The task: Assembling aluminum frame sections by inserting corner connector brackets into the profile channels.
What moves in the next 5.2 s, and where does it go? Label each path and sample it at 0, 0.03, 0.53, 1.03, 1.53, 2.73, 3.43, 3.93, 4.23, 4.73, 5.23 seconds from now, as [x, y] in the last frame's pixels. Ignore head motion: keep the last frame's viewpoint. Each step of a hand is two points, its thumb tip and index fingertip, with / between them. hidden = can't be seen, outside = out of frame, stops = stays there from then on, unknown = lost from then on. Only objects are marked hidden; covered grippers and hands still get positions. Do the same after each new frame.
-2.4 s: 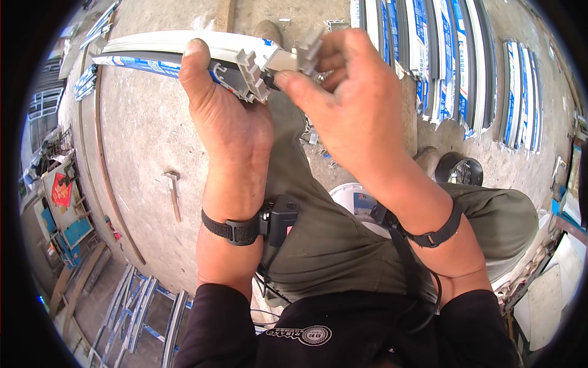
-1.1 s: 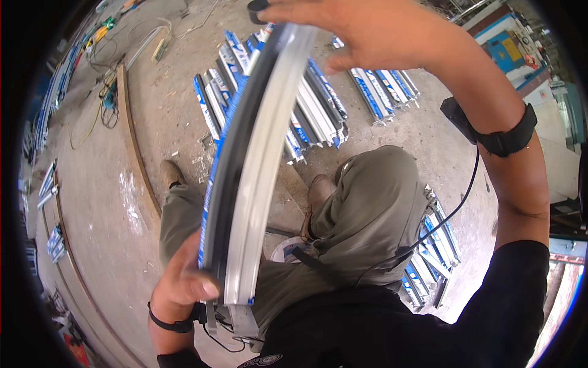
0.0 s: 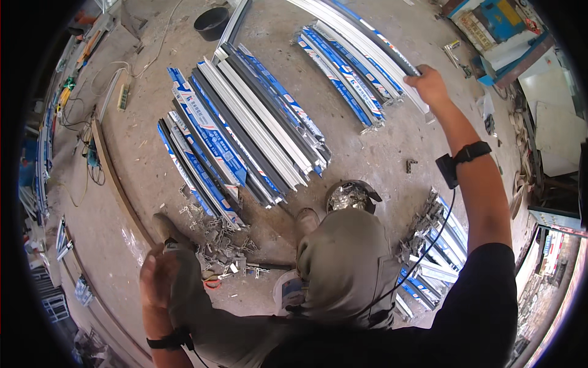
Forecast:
aluminum profile with blue film: [367, 33] [363, 35] [343, 51] [362, 57] [356, 68] stops
aluminum profile with blue film: [199, 172] [199, 172] [199, 172] [199, 172] [199, 172] [199, 172] [203, 174] [190, 196] [186, 230] [192, 224] [194, 224]
left hand: [148, 256]/[161, 245] [154, 256]/[166, 245] [179, 254]/[180, 251] [219, 242]/[208, 239] [235, 267]/[224, 284] [239, 261]/[232, 261] [243, 214]/[220, 215] [209, 230]/[203, 220] [207, 243]/[202, 236] [205, 221]/[211, 212] [227, 232]/[218, 231]
right hand: [405, 77]/[414, 72] [402, 78]/[410, 72] [378, 86]/[383, 85] [390, 89]/[402, 79] [376, 154]/[372, 145] [355, 213]/[358, 198] [354, 211]/[357, 203] [352, 201]/[356, 197] [354, 201]/[358, 197] [350, 203]/[355, 198] [352, 205]/[353, 202]

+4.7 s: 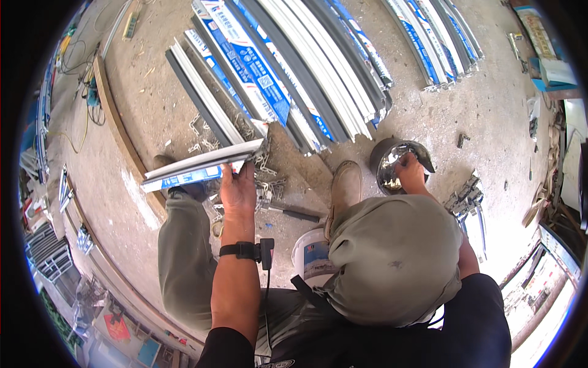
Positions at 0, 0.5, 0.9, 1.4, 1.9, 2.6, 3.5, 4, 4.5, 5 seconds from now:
aluminum profile with blue film: [204, 167] [207, 166] [202, 167] [204, 176] [177, 194] [183, 325] [206, 338] [207, 337] [216, 338] [220, 336]
small steel corner plate: hidden hidden hidden [413, 120] [313, 232] [195, 342] [205, 311] [213, 313] [225, 304] [243, 299]
left hand: [222, 163]/[230, 152] [246, 177]/[236, 175] [250, 172]/[251, 149] [252, 188]/[264, 167] [182, 225]/[175, 173] [206, 334]/[168, 310] [237, 330]/[191, 311] [239, 327]/[192, 311] [248, 318]/[198, 316] [251, 319]/[211, 311]
right hand: [396, 165]/[401, 160] [397, 167]/[398, 164] [400, 163]/[397, 161] [415, 120]/[409, 109] [346, 252]/[310, 201] [199, 352]/[182, 325] [212, 328]/[210, 304] [225, 321]/[229, 305] [233, 307]/[241, 299] [248, 301]/[253, 291]

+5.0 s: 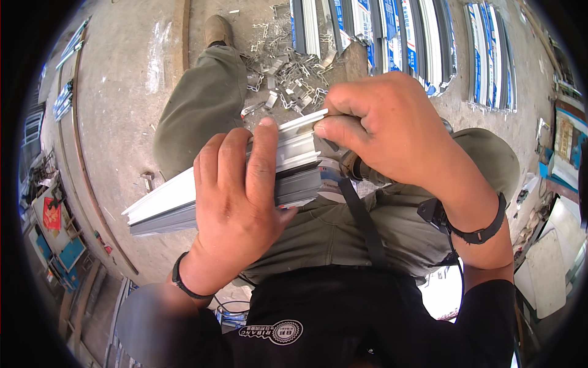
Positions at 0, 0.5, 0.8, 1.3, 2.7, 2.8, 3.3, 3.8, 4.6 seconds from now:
aluminum profile with blue film: [234, 177] [232, 160] [242, 135] [238, 115] [186, 121] [188, 116] [169, 125] [171, 125] [178, 121]
small steel corner plate: [318, 124] [309, 92] hidden hidden [236, 60] hidden hidden hidden hidden
wide corner bracket: hidden hidden hidden hidden [255, 20] [253, 13] [248, 34] [246, 49] [248, 42]
left hand: [269, 188]/[268, 114] [264, 182]/[263, 96] [248, 173]/[241, 95] [241, 156]/[231, 79] [213, 133]/[209, 85] [221, 121]/[219, 77] [187, 105]/[211, 79] [194, 91]/[212, 79] [199, 80]/[213, 80]
right hand: [329, 126]/[343, 117] [382, 63]/[360, 80] [536, 115]/[510, 86] [552, 113]/[537, 95] [268, 20]/[252, 20] [261, 14]/[239, 6] [266, 34]/[245, 8] [305, 32]/[260, 22] [276, 43]/[250, 21]

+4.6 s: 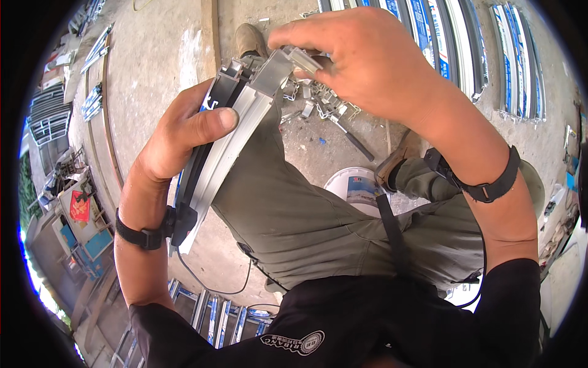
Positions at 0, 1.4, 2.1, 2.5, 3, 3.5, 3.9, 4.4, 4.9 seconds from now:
aluminum profile with blue film: [219, 147] [176, 139] [218, 156] [215, 167] [231, 160] [277, 114] [252, 141] [214, 155] [121, 135]
wide corner bracket: [283, 67] [216, 153] [275, 112] [281, 129] [298, 110] [302, 101] [253, 65] [224, 47] [192, 30]
narrow corner bracket: hidden hidden [290, 25] [279, 58] [279, 75] [287, 82] hidden hidden hidden
left hand: [238, 114]/[250, 102] [230, 145]/[188, 120] [244, 143]/[250, 108] [244, 154]/[263, 111] [274, 137]/[276, 106] [304, 133]/[266, 100] [244, 247]/[201, 198] [239, 253]/[212, 216] [73, 151]/[140, 86]
right hand: [311, 68]/[283, 45] [355, 113]/[357, 112] [301, 11]/outside [294, 55]/[291, 25] [314, 80]/[286, 52] [323, 122]/[285, 59] [328, 102]/[300, 62] [358, 36]/[332, 33] [376, 60]/[338, 11]

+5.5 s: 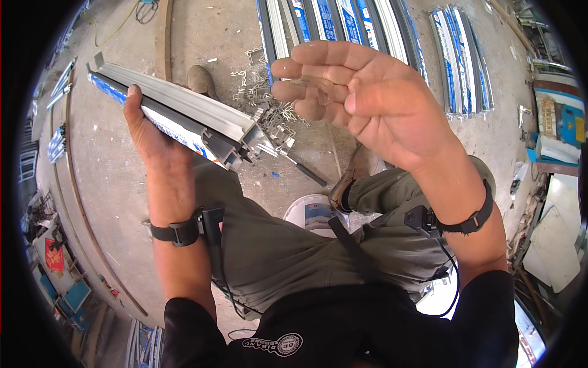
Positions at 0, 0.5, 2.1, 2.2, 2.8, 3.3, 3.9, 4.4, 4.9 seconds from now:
aluminum profile with blue film: [175, 112] [182, 124] [165, 128] [166, 128] [153, 148] [154, 152] [147, 127] [146, 130] [148, 124]
small steel corner plate: [326, 89] [270, 110] [237, 137] [236, 138] [217, 149] [232, 149] hidden hidden hidden
wide corner bracket: [98, 61] [96, 102] [96, 101] [99, 99] hidden hidden [64, 141] [62, 141] [68, 132]
wide corner bracket: hidden hidden hidden hidden [306, 99] [306, 99] [245, 94] [251, 102] [252, 101]
left hand: [133, 90]/[163, 77] [115, 108]/[134, 92] [112, 114]/[134, 98] [114, 112]/[139, 94] [162, 143]/[113, 122] [135, 137]/[128, 125] [101, 133]/[121, 108] [100, 135]/[118, 109] [103, 126]/[123, 103]
right hand: [352, 89]/[302, 56] [272, 92]/[263, 88] [254, 142]/[239, 112] [251, 142]/[238, 112] [311, 136]/[305, 120] [314, 126]/[317, 117] [253, 103]/[252, 62] [253, 121]/[265, 89] [255, 120]/[270, 89]

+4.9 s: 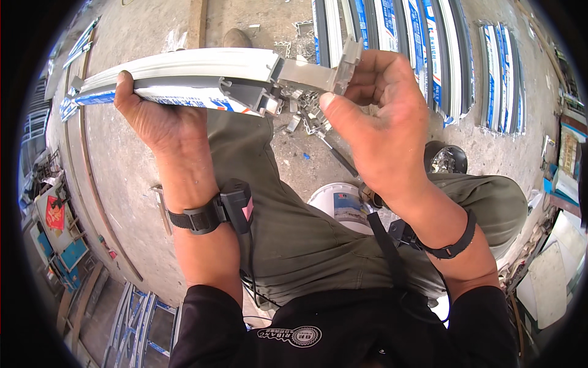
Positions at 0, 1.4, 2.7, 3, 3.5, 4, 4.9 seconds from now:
aluminum profile with blue film: [179, 80] [137, 153] [177, 108] [181, 100] [171, 84] [162, 80] [174, 79]
small steel corner plate: hidden [240, 123] [286, 114] [287, 113] hidden hidden hidden
wide corner bracket: [77, 83] hidden hidden hidden [71, 81] [57, 101] [72, 81]
wide corner bracket: [323, 74] [150, 104] [231, 90] [240, 103] [285, 61] [297, 54] [285, 63]
narrow corner bracket: hidden [351, 83] [351, 83] [351, 80] outside hidden [317, 149]
left hand: [122, 77]/[151, 53] [112, 100]/[141, 80] [122, 83]/[164, 59] [126, 76]/[154, 60] [132, 77]/[166, 56] [124, 79]/[156, 54] [132, 72]/[161, 51]
right hand: [331, 97]/[353, 66] [334, 109]/[338, 99] [355, 93]/[368, 92] [356, 90]/[367, 92] [374, 35]/[381, 36] [346, 118]/[356, 102] [321, 110]/[330, 89]

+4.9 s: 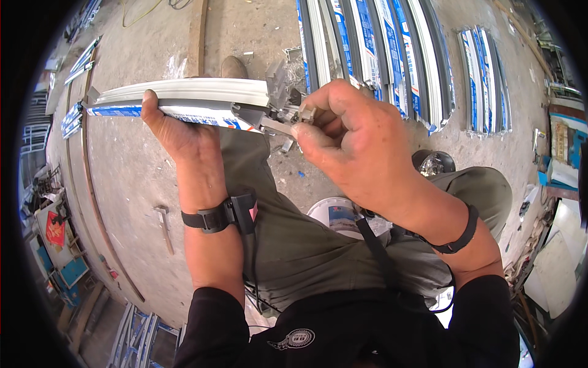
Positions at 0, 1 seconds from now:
aluminum profile with blue film: [184, 101] [211, 79]
wide corner bracket: [93, 94] [137, 8]
left hand: [148, 92]/[172, 76] [190, 64]/[222, 58]
right hand: [305, 124]/[312, 107] [338, 122]/[348, 50]

